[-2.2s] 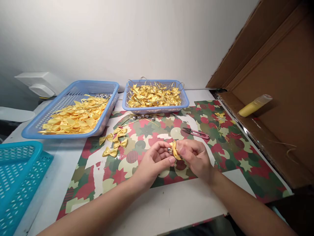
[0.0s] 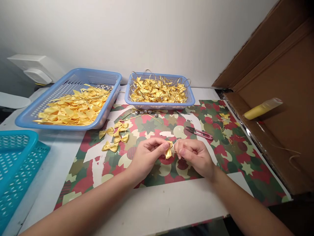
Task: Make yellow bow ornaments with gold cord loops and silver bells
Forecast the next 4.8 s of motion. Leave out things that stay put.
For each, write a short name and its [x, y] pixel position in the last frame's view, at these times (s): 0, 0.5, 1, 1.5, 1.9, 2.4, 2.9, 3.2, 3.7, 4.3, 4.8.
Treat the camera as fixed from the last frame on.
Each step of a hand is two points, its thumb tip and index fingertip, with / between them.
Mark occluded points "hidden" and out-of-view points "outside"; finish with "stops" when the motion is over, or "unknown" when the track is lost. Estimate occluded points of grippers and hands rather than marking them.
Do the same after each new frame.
yellow ribbon bow with silver bell: [169, 150] [171, 150] [170, 149] [173, 152] [174, 153] [172, 149] [173, 147] [175, 148] [180, 160] [178, 159] [174, 152]
needle with yellow thread: [176, 150] [178, 147] [179, 148] [180, 149] [181, 148] [184, 151] hidden hidden hidden hidden [182, 152]
left hand: [170, 143]/[169, 149] [170, 143]/[170, 148] [170, 142]/[170, 147] [174, 151]/[172, 146] [174, 152]/[174, 148] [169, 150]/[174, 144] [172, 150]/[170, 145] [173, 150]/[169, 150] [176, 156]/[172, 161] [174, 158]/[170, 164] [174, 156]/[171, 156]
right hand: [179, 149]/[194, 160] [183, 140]/[193, 155] [185, 140]/[194, 154] [186, 139]/[195, 151] [182, 142]/[195, 150] [183, 138]/[179, 131] [174, 145]/[184, 158] [177, 143]/[183, 157] [174, 147]/[190, 158] [176, 145]/[195, 158] [185, 143]/[189, 160]

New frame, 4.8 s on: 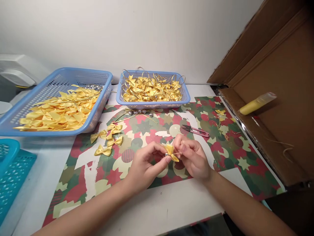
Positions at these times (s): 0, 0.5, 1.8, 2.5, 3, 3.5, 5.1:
yellow ribbon bow with silver bell: [170, 153] [174, 158] [173, 158] [169, 149] [99, 103] [73, 143] [157, 190]
needle with yellow thread: [178, 153] hidden hidden hidden [198, 126] [249, 104] [215, 66]
left hand: [170, 157]/[167, 157] [171, 160]/[169, 164] [173, 158]/[165, 148] [172, 153]/[168, 152] [113, 116]/[89, 108] [72, 156]/[71, 148] [149, 193]/[151, 197]
right hand: [181, 144]/[186, 160] [178, 144]/[188, 162] [182, 141]/[188, 160] [181, 143]/[180, 160] [207, 117]/[210, 133] [264, 97]/[259, 112] [212, 37]/[217, 37]

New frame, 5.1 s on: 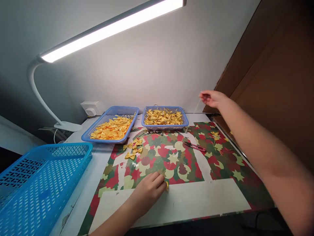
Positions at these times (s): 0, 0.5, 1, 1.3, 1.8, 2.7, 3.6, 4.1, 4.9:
yellow ribbon bow with silver bell: [166, 187] [169, 176] stops
gold cord loop: hidden hidden hidden hidden hidden [165, 149] [167, 156] [167, 158] [168, 162]
needle with yellow thread: [197, 105] [169, 106] [166, 149] [167, 136] stops
left hand: [161, 184]/[162, 191] [160, 181]/[169, 178] [164, 185]/[170, 181] [161, 182]/[167, 181] [150, 154]/[151, 143] [160, 152]/[159, 160] [163, 155]/[163, 152] [164, 157]/[163, 154] [168, 158]/[168, 162]
right hand: [195, 91]/[197, 92] [168, 93]/[168, 95] [159, 134]/[160, 132] [158, 141]/[160, 136] [156, 137]/[156, 136] [175, 149]/[168, 147] [169, 152]/[173, 155] stops

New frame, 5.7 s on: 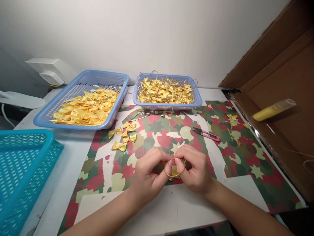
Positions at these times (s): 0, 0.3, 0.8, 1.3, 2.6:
yellow ribbon bow with silver bell: [174, 172] [173, 173] [172, 175] [169, 164] [170, 160]
gold cord loop: [174, 168] [174, 167] [179, 160] [172, 174] [174, 167]
left hand: [172, 161]/[171, 168] [173, 163]/[172, 165] [169, 170]/[165, 167] [169, 167]/[165, 170] [177, 164]/[171, 165]
right hand: [177, 159]/[177, 168] [177, 160]/[177, 170] [180, 155]/[184, 166] [177, 169]/[181, 176] [175, 159]/[176, 169]

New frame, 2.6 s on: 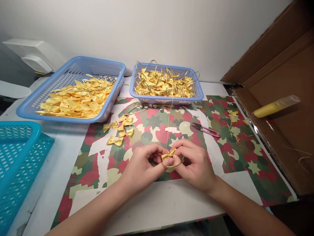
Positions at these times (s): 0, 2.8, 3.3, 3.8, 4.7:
yellow ribbon bow with silver bell: [168, 155] [159, 147] [152, 134] [142, 129] [169, 148]
gold cord loop: [172, 163] hidden hidden hidden [156, 145]
needle with yellow thread: [170, 115] hidden hidden [236, 169] [173, 149]
left hand: [175, 160]/[169, 161] [158, 147]/[154, 151] [150, 134]/[144, 137] [142, 132]/[137, 132] [167, 146]/[158, 147]

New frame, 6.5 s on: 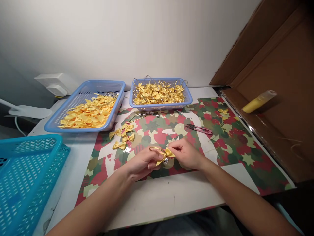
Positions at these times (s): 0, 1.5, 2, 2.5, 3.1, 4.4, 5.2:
yellow ribbon bow with silver bell: [165, 156] [165, 157] [168, 217] [156, 185] [156, 146] [161, 152] [162, 151]
gold cord loop: [156, 151] [152, 159] [155, 209] [146, 177] [145, 145] [147, 152] [149, 158]
needle with yellow thread: hidden hidden [212, 132] [224, 119] [161, 150] [167, 152] [169, 150]
left hand: [164, 158]/[154, 160] [165, 157]/[156, 160] [160, 217]/[164, 215] [155, 190]/[148, 180] [156, 147]/[147, 151] [157, 153]/[147, 157] [162, 150]/[153, 158]
right hand: [168, 149]/[180, 153] [164, 146]/[160, 171] [220, 105]/[227, 111] [238, 90]/[237, 94] [166, 149]/[163, 151] [173, 150]/[167, 155] [171, 149]/[169, 155]

